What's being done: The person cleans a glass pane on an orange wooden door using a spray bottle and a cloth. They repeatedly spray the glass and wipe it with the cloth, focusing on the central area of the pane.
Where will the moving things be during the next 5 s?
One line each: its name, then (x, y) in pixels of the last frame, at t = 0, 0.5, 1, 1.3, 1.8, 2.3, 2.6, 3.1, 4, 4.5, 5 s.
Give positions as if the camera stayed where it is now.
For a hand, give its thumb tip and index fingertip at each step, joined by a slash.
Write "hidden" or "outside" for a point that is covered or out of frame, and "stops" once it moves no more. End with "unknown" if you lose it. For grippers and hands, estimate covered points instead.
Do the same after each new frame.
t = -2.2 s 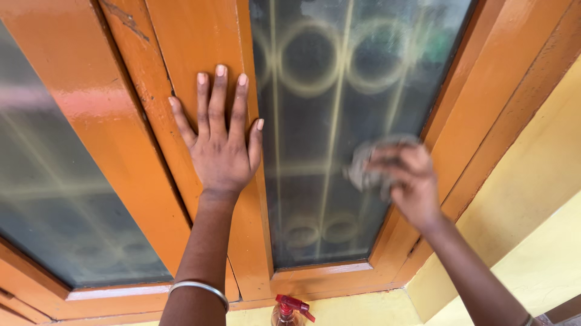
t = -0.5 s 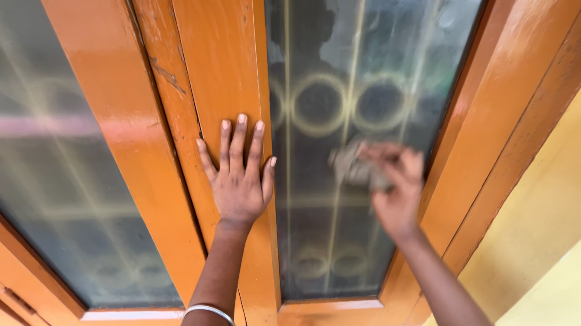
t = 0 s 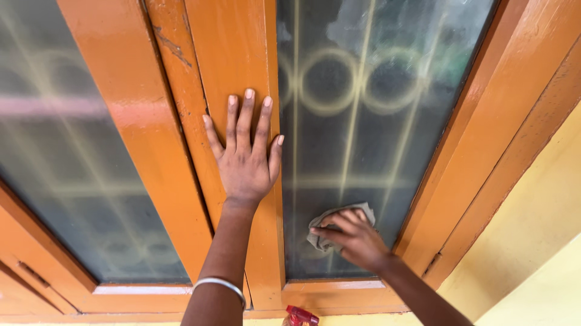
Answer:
gray-brown cleaning cloth: (334, 225) (322, 167) (335, 181) (339, 186) (354, 207) (308, 258) (306, 276) (363, 282) (337, 250) (311, 280) (305, 276)
right hand: (340, 236)/(310, 232) (331, 179)/(300, 159) (359, 202)/(330, 184) (360, 207)/(336, 184) (370, 222)/(342, 209) (314, 269)/(293, 262) (316, 289)/(294, 278) (383, 296)/(361, 271) (348, 262)/(337, 243) (318, 285)/(307, 272) (319, 282)/(300, 273)

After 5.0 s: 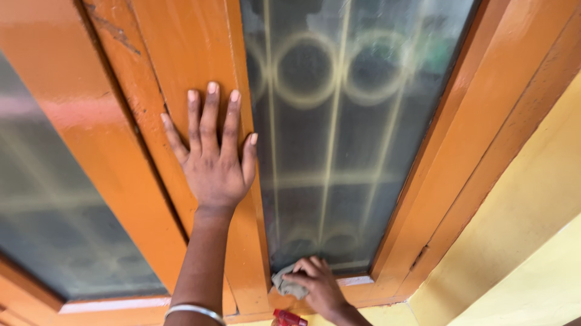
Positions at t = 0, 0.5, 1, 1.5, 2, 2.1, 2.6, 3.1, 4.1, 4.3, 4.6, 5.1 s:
gray-brown cleaning cloth: (291, 281) (316, 242) (356, 208) (372, 174) (377, 166) (350, 169) (366, 160) (375, 161) (310, 198) (311, 221) (321, 265) (350, 310)
amber spray bottle with red trigger: (288, 320) (288, 320) (288, 320) (288, 320) (288, 320) (288, 320) (288, 320) (288, 320) (288, 320) (288, 320) (288, 320) outside
left hand: (252, 132)/(234, 95) (253, 131)/(236, 94) (252, 133)/(234, 96) (251, 133)/(232, 96) (252, 134)/(235, 98) (251, 134)/(234, 98) (251, 132)/(234, 96) (251, 133)/(233, 96) (250, 133)/(231, 96) (249, 169)/(231, 135) (253, 271)/(242, 239) outside/(269, 296)
right hand: (306, 286)/(286, 278) (325, 253)/(313, 236) (372, 221)/(356, 200) (386, 198)/(374, 166) (388, 184)/(386, 152) (369, 197)/(354, 159) (379, 183)/(370, 144) (386, 186)/(390, 145) (322, 219)/(286, 197) (332, 238)/(296, 224) (341, 278)/(311, 249) outside/(347, 294)

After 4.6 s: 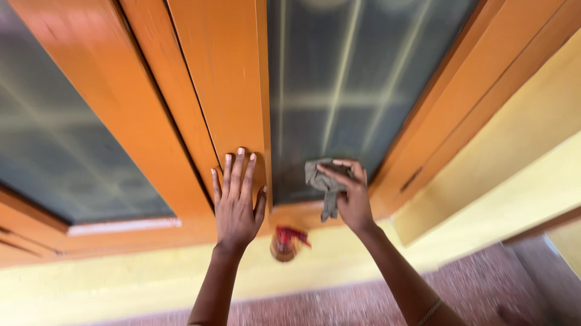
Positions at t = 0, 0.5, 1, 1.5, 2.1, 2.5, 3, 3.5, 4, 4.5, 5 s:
gray-brown cleaning cloth: (327, 181) (349, 219) (357, 224) (338, 176) outside hidden hidden outside (242, 148) (253, 136) hidden
amber spray bottle with red trigger: (285, 244) (284, 239) (287, 239) (285, 207) outside hidden outside (2, 116) (92, 172) outside outside
left hand: (263, 186)/(251, 156) (296, 247)/(273, 211) (293, 235)/(288, 227) (293, 186)/(293, 159) outside unknown
right hand: (344, 193)/(319, 166) (365, 232)/(348, 207) (370, 236)/(357, 212) (352, 195)/(338, 158) outside unknown

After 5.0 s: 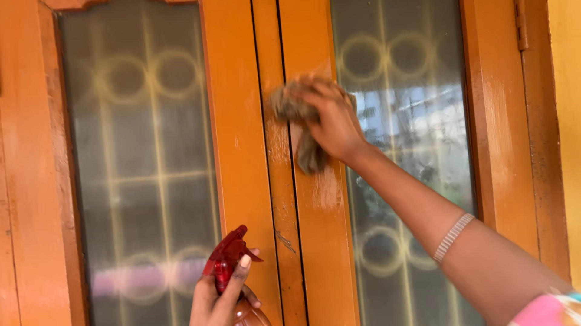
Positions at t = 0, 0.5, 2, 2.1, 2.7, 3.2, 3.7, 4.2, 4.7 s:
gray-brown cleaning cloth: (304, 113) (307, 287) (293, 256) (290, 196) (293, 212) (318, 103) (358, 231) (418, 196) (427, 178)
amber spray bottle with red trigger: (236, 294) outside (228, 298) (228, 270) (234, 214) (245, 224) (296, 262) (343, 272) (360, 251)
left hand: (245, 256)/(240, 233) (237, 297)/(232, 270) (233, 256)/(233, 232) (234, 234)/(232, 215) (249, 199)/(241, 182) (260, 214)/(252, 199) (310, 218)/(309, 218) (350, 218)/(352, 214) (367, 206)/(361, 205)
right hand: (307, 121)/(286, 92) (312, 317)/(289, 295) (314, 263)/(276, 264) (320, 199)/(271, 193) (296, 235)/(274, 227) (336, 118)/(319, 82) (382, 228)/(349, 228) (407, 225)/(416, 194) (454, 179)/(428, 162)

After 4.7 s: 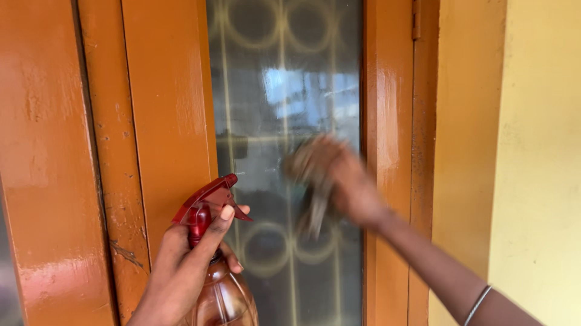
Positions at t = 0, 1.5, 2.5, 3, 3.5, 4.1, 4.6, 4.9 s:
gray-brown cleaning cloth: (311, 172) (284, 291) outside (323, 211) (321, 308) outside (310, 309) outside
amber spray bottle with red trigger: (215, 267) (227, 297) outside outside outside outside outside outside
left hand: (226, 210)/(230, 205) (242, 266)/(228, 243) (226, 305)/(224, 287) (235, 303)/(230, 278) (242, 301)/(239, 282) outside/(248, 311) outside/(245, 321) outside/(246, 320)
right hand: (338, 174)/(311, 154) (290, 307)/(266, 307) outside (323, 226)/(316, 209) (342, 293)/(321, 280) outside outside/(302, 313) outside

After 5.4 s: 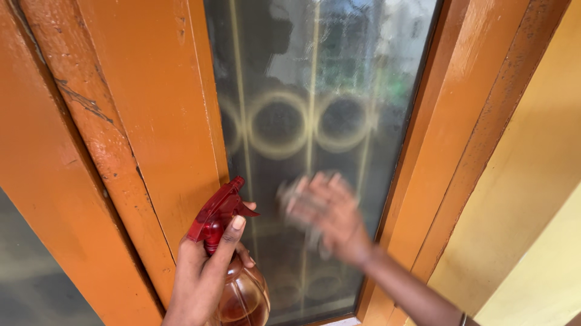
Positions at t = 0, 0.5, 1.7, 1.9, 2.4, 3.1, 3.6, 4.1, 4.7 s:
gray-brown cleaning cloth: (307, 206) (305, 215) (285, 170) (269, 240) (283, 196) (345, 186) (338, 259) (348, 227) (360, 208)
amber spray bottle with red trigger: (231, 267) (229, 266) (219, 291) (216, 296) (212, 295) (239, 281) (265, 278) (271, 288) (268, 298)
left hand: (239, 218)/(242, 202) (235, 216)/(242, 199) (220, 244)/(220, 218) (217, 250)/(214, 221) (212, 250)/(208, 219) (252, 237)/(248, 211) (284, 234)/(278, 216) (287, 246)/(280, 223) (287, 255)/(280, 235)
right hand: (313, 227)/(294, 206) (314, 220)/(287, 220) (303, 191)/(268, 172) (267, 254)/(243, 252) (284, 208)/(259, 206) (352, 209)/(329, 185) (348, 274)/(327, 260) (362, 256)/(343, 228) (372, 228)/(354, 206)

